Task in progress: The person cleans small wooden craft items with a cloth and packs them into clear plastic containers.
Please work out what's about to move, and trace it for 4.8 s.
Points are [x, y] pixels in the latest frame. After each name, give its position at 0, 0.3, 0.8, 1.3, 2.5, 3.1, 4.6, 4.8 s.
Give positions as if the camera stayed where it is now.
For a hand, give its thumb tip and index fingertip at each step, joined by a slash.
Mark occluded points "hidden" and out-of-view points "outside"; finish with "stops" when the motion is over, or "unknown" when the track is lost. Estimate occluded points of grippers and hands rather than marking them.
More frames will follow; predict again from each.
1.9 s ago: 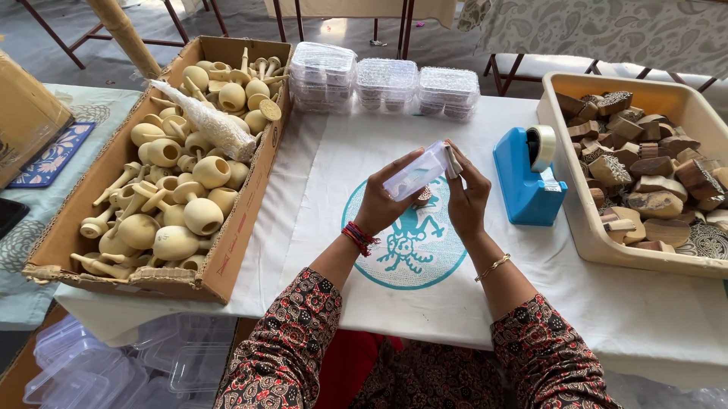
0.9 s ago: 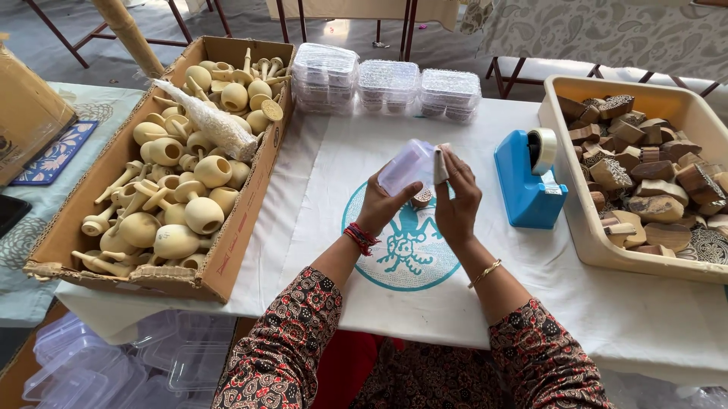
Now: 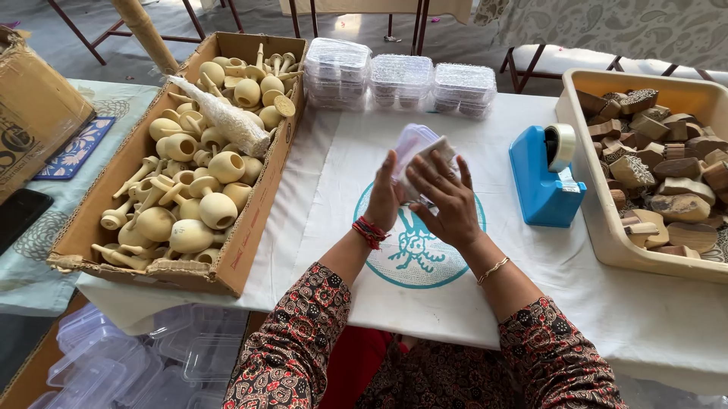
clear plastic hinged container: [414, 157] [402, 153] [412, 161] [406, 157] [415, 173] [393, 160] [406, 172] [414, 201]
small grey wiping cloth: [431, 160] [437, 161] [444, 171] [427, 177] [414, 163] [395, 176] [402, 181] [413, 178]
left hand: [388, 154]/[418, 145] [362, 146]/[392, 134] [376, 151]/[408, 143] [368, 147]/[400, 139] [388, 156]/[411, 179] [360, 142]/[386, 148] [378, 149]/[395, 166] [399, 158]/[416, 174]
right hand: [408, 204]/[407, 171] [423, 196]/[419, 167] [417, 194]/[427, 155] [411, 199]/[424, 169] [406, 204]/[412, 158] [391, 219]/[389, 173] [401, 211]/[401, 167] [411, 202]/[415, 157]

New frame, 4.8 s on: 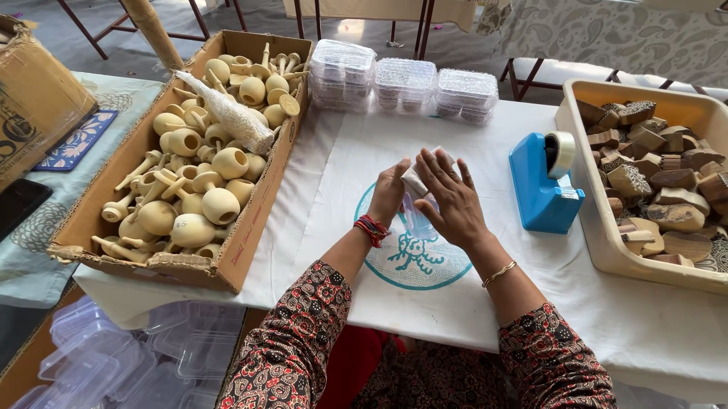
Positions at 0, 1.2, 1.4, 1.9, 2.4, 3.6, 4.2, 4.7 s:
clear plastic hinged container: [417, 202] [436, 168] [433, 168] [451, 170] [450, 170] [420, 164] [443, 180] [446, 179]
small grey wiping cloth: [417, 178] [428, 175] [417, 184] [428, 168] [432, 168] [449, 165] [420, 170] [426, 165]
left hand: [403, 159]/[419, 175] [413, 162]/[418, 162] [393, 157]/[404, 146] [424, 175]/[426, 159] [423, 174]/[427, 160] [378, 145]/[398, 142] [400, 162]/[422, 162] [406, 160]/[425, 162]
right hand: [415, 202]/[420, 157] [431, 185]/[434, 155] [416, 196]/[414, 165] [434, 185]/[435, 168] [434, 187]/[435, 172] [448, 180]/[445, 169] [420, 192]/[417, 174] [425, 186]/[422, 168]

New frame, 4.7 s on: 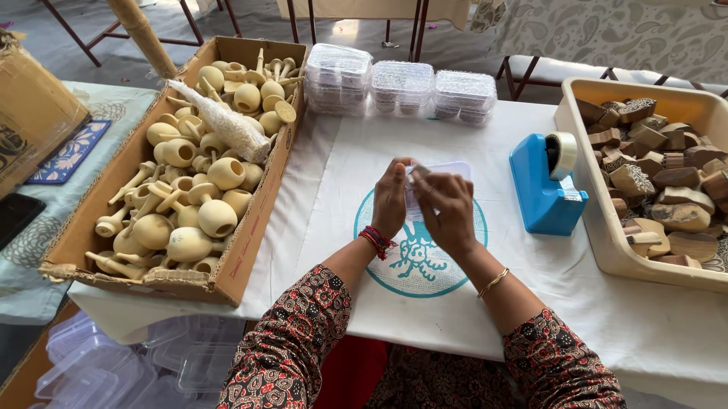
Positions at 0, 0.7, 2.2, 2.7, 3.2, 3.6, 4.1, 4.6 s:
clear plastic hinged container: [438, 184] [414, 177] [431, 183] [428, 183] [413, 182] [409, 185] [409, 168] [421, 185]
small grey wiping cloth: [417, 172] [440, 165] [400, 169] [404, 169] [434, 153] [427, 155] hidden hidden
left hand: [398, 166]/[417, 167] [376, 157]/[398, 154] [380, 165]/[408, 166] [384, 167]/[408, 168] [393, 162]/[401, 161] [396, 163]/[404, 162] [366, 155]/[382, 156] [382, 164]/[399, 168]
right hand: [418, 192]/[414, 174] [441, 179]/[439, 161] [403, 205]/[396, 175] [403, 205]/[396, 174] [426, 187]/[434, 153] [421, 194]/[427, 157] [388, 222]/[387, 184] [401, 208]/[406, 169]

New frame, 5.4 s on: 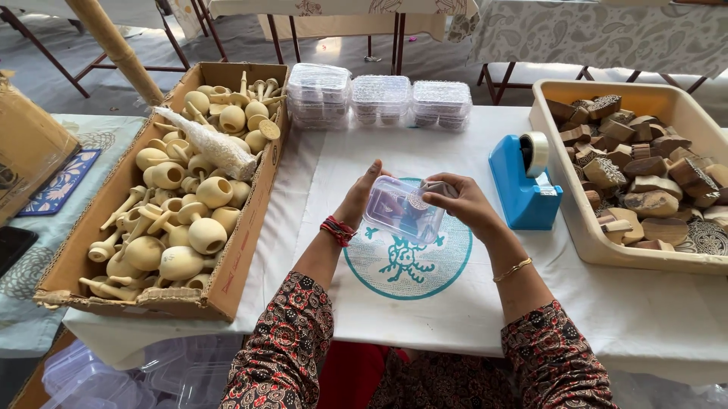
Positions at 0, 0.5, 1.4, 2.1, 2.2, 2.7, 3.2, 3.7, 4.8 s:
clear plastic hinged container: [404, 209] [397, 206] [422, 206] [413, 211] [409, 219] [401, 197] [411, 210] [391, 183] [402, 167]
small grey wiping cloth: [437, 190] [446, 193] [411, 167] [393, 170] [404, 171] [401, 190] [432, 184] [385, 196] [398, 194]
left hand: [375, 162]/[397, 183] [362, 156]/[381, 172] [387, 178]/[422, 175] [372, 176]/[410, 174] [379, 181]/[405, 198] [359, 159]/[390, 166] [376, 165]/[403, 176] [352, 161]/[381, 163] [383, 174]/[407, 184]
right hand: [429, 191]/[426, 182] [432, 203]/[430, 190] [423, 183]/[410, 167] [415, 200]/[389, 178] [424, 194]/[403, 168] [413, 201]/[399, 201] [444, 182]/[427, 162] [397, 212]/[388, 200] [402, 209]/[387, 197]

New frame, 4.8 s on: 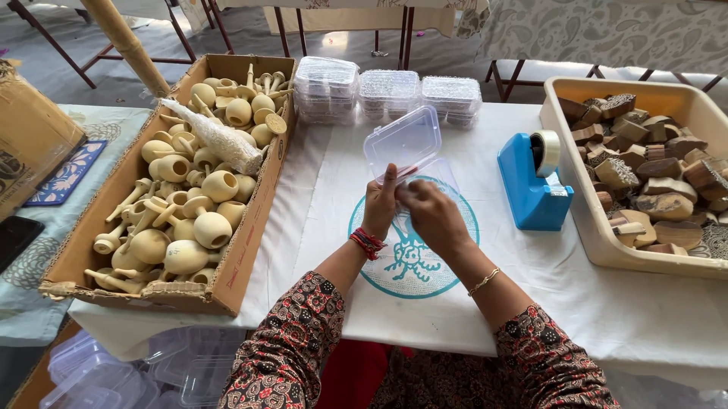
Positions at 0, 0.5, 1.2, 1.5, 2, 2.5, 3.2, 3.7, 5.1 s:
clear plastic hinged container: [409, 164] [416, 169] [407, 159] [373, 145] [351, 146] [379, 168] [407, 191] stops
small grey wiping cloth: [405, 191] [428, 183] [417, 190] [471, 207] [569, 236] stops
carved paisley wooden block: hidden hidden hidden [399, 199] [399, 199] [413, 194] [394, 205] stops
carved paisley wooden block: hidden hidden hidden [428, 202] [428, 202] [428, 202] [428, 202] [472, 186] [420, 200]
left hand: [390, 170]/[414, 180] [397, 174]/[412, 170] [384, 170]/[408, 167] [352, 151]/[376, 149] [336, 148]/[356, 148] [367, 154]/[378, 169] [399, 210]/[365, 146] [403, 203]/[387, 171] [400, 218]/[400, 192]
right hand: [409, 205]/[394, 193] [429, 195]/[432, 193] [435, 189]/[424, 186] [571, 176]/[573, 172] [408, 226]/[432, 187] [417, 216]/[411, 174] [460, 198]/[457, 179] [465, 212]/[465, 181] [426, 217]/[417, 202]

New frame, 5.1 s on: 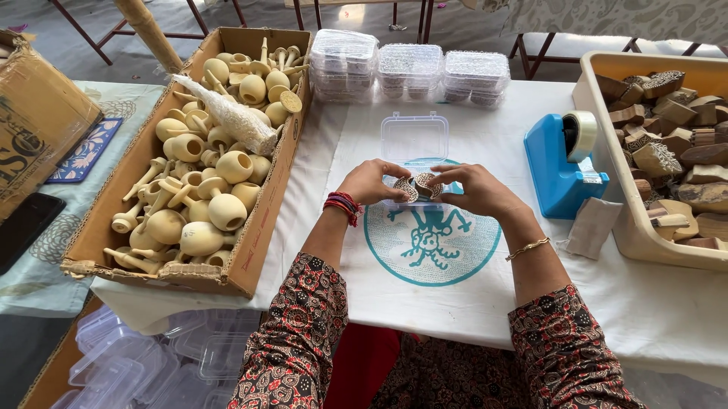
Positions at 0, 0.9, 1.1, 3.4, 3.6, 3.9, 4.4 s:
left hand: [408, 202]/[409, 176] [350, 126]/[356, 127] [360, 129]/[382, 140] [406, 154]/[400, 139] [401, 150]/[394, 137] [404, 148]/[397, 132] [436, 163]/[433, 141]
right hand: [435, 201]/[426, 186] [464, 141]/[466, 126] [476, 139]/[456, 140] unknown

